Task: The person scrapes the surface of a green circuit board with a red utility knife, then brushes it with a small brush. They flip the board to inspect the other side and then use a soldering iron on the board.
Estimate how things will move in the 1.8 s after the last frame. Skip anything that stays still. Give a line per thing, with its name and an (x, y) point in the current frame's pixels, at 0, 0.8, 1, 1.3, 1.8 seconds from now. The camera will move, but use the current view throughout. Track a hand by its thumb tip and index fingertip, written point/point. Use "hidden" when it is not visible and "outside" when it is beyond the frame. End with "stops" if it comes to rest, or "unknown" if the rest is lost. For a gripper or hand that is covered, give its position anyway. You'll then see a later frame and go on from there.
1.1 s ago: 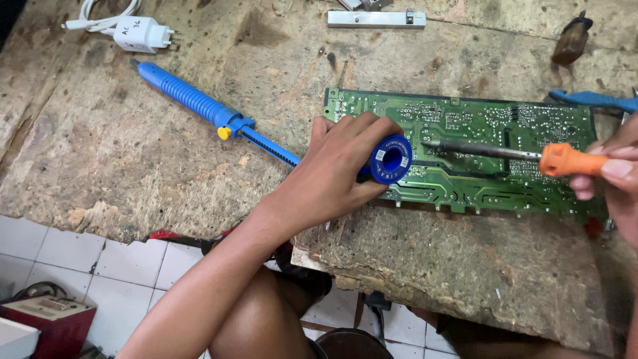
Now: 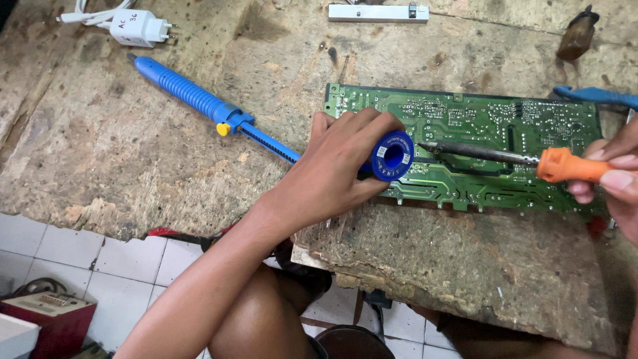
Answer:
soldering iron with orange handle: (540, 163) (536, 168) (536, 171) (537, 172) (541, 176)
right hand: (607, 172)/(601, 151) (607, 186)/(595, 161) (596, 189)/(584, 174) (603, 194)/(593, 167) (604, 198)/(597, 180)

